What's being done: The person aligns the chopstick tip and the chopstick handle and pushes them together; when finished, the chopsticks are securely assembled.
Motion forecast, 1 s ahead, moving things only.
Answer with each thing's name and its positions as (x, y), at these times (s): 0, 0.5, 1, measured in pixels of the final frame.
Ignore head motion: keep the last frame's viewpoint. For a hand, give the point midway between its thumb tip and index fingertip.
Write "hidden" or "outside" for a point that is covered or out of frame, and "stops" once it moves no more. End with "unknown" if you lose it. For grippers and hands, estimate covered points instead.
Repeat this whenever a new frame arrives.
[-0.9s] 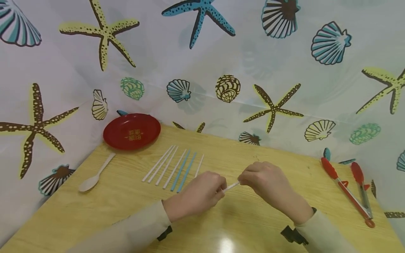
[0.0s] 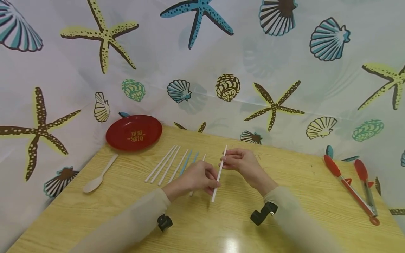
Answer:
white chopstick: (220, 174) (212, 176) (210, 179)
left hand: (207, 177) (201, 177) (199, 177)
right hand: (211, 153) (205, 157) (202, 160)

